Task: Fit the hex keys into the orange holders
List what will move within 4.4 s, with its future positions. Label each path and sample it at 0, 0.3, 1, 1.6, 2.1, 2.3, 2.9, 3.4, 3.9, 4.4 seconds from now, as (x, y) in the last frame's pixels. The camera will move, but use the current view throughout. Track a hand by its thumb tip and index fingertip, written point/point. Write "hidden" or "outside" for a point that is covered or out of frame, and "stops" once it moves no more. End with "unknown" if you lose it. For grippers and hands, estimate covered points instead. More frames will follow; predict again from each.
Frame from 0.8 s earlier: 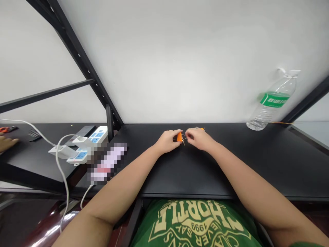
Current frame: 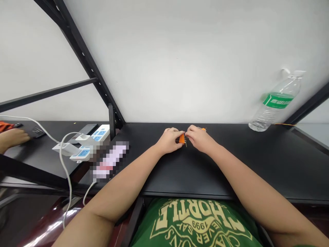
orange hex key holder: (181, 139) (184, 139) (181, 135) (181, 139) (182, 140) (183, 141) (184, 139) (184, 144) (184, 141) (175, 136)
left hand: (182, 144)/(187, 135) (186, 146)/(189, 134) (183, 141)/(182, 130) (183, 144)/(184, 135) (183, 144)/(187, 135) (183, 145)/(187, 135) (185, 146)/(188, 134) (184, 148)/(189, 139) (185, 146)/(189, 137) (177, 140)/(178, 132)
right hand: (189, 136)/(186, 140) (185, 134)/(189, 133) (194, 139)/(192, 139) (192, 139)/(188, 138) (190, 137)/(183, 137) (190, 136)/(184, 137) (191, 136)/(185, 136) (192, 137)/(188, 139) (185, 136)/(188, 134) (202, 128)/(203, 126)

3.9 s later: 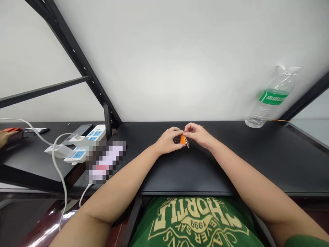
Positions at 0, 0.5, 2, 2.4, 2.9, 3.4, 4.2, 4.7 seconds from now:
orange hex key holder: (182, 139) (173, 135) (169, 129) stops
orange hex key holder: hidden (199, 129) (178, 140) (178, 138) (178, 138) (178, 137) stops
large silver hex key: hidden hidden (185, 140) (183, 139) hidden hidden (181, 148) (181, 148)
left hand: (184, 145)/(187, 135) (175, 139)/(176, 131) (178, 144)/(181, 135) (179, 143)/(181, 132) (177, 142)/(181, 135) (178, 141)/(182, 136) (178, 136)/(180, 131) (177, 136)/(179, 130)
right hand: (183, 134)/(186, 133) (200, 127)/(201, 124) (190, 141)/(188, 138) (184, 141)/(182, 141) (189, 136)/(187, 137) (189, 135)/(187, 137) (188, 140)/(186, 138) (192, 138)/(189, 137)

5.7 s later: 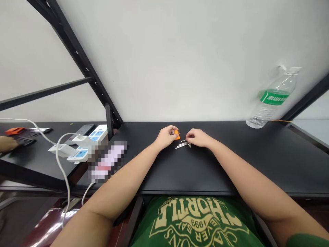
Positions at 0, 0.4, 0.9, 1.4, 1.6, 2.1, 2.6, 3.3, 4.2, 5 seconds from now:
right hand: (189, 141)/(187, 141) (185, 136)/(186, 136) (186, 139)/(183, 136) (192, 137)/(189, 137) (189, 142)/(185, 142) (185, 136)/(183, 134) (191, 137)/(187, 137) (188, 142)/(187, 140) (190, 144)/(189, 142) (189, 140)/(186, 141)

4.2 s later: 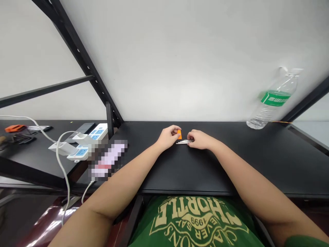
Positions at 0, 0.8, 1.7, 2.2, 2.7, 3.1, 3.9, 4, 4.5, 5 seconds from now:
large silver hex key: hidden (181, 140) (183, 132) (184, 136) (182, 136) (178, 134) hidden hidden hidden hidden
long silver hex key: hidden hidden hidden hidden hidden (182, 141) (182, 132) (183, 132) (183, 135) hidden
left hand: (179, 135)/(181, 130) (177, 129)/(176, 125) (178, 128)/(176, 124) (184, 134)/(182, 130) (181, 137)/(181, 128) (176, 135)/(177, 125) (175, 136)/(178, 127) (176, 137)/(178, 127) (178, 138)/(180, 129) (176, 137)/(180, 127)
right hand: (190, 144)/(189, 142) (189, 140)/(186, 140) (189, 132)/(187, 133) (180, 137)/(184, 134) (184, 135)/(186, 136) (189, 144)/(189, 145) (189, 131)/(186, 134) (189, 131)/(186, 134) (187, 134)/(183, 137) (190, 136)/(189, 138)

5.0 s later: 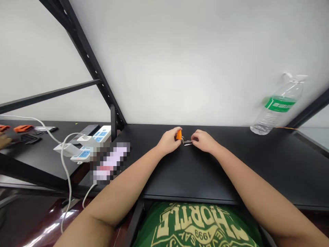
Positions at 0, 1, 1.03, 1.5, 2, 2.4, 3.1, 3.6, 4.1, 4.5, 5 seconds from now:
medium silver hex key: (188, 141) (188, 134) (188, 133) (186, 135) (186, 138) hidden hidden hidden hidden hidden hidden
medium silver hex key: (188, 145) (188, 145) (188, 145) (188, 145) (188, 145) (188, 145) (188, 148) (190, 148) (190, 148) (190, 137) (188, 136)
right hand: (193, 140)/(191, 142) (193, 137)/(191, 137) (193, 136)/(190, 137) (192, 135)/(187, 136) (191, 138)/(187, 138) (196, 140)/(194, 142) (194, 148)/(192, 149) (197, 147)/(195, 147) (196, 151)/(195, 152) (195, 142)/(192, 142) (192, 137)/(187, 139)

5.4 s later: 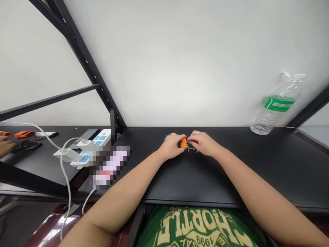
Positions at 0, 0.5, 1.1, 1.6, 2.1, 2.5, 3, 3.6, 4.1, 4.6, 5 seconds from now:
orange hex key holder: (184, 143) (184, 141) (182, 138) (181, 136) (181, 137) (181, 137) (184, 139) (184, 142) (186, 142) (185, 139) (181, 137)
small silver hex key: (193, 150) (193, 150) (193, 150) (191, 148) (194, 159) (190, 158) (189, 138) (189, 140) (190, 140) (189, 138) hidden
left hand: (184, 147)/(187, 142) (186, 146)/(189, 139) (184, 144)/(186, 133) (183, 142)/(184, 132) (182, 142)/(184, 132) (182, 143)/(184, 133) (186, 145)/(189, 136) (186, 146)/(188, 142) (188, 148)/(190, 138) (186, 144)/(188, 134) (181, 143)/(184, 131)
right hand: (191, 141)/(187, 145) (187, 138)/(188, 141) (191, 141)/(193, 143) (197, 149)/(196, 150) (197, 153)/(196, 153) (196, 162)/(197, 163) (193, 141)/(193, 143) (192, 141)/(190, 144) (189, 139)/(191, 136) (188, 136)/(189, 139) (198, 149)/(197, 150)

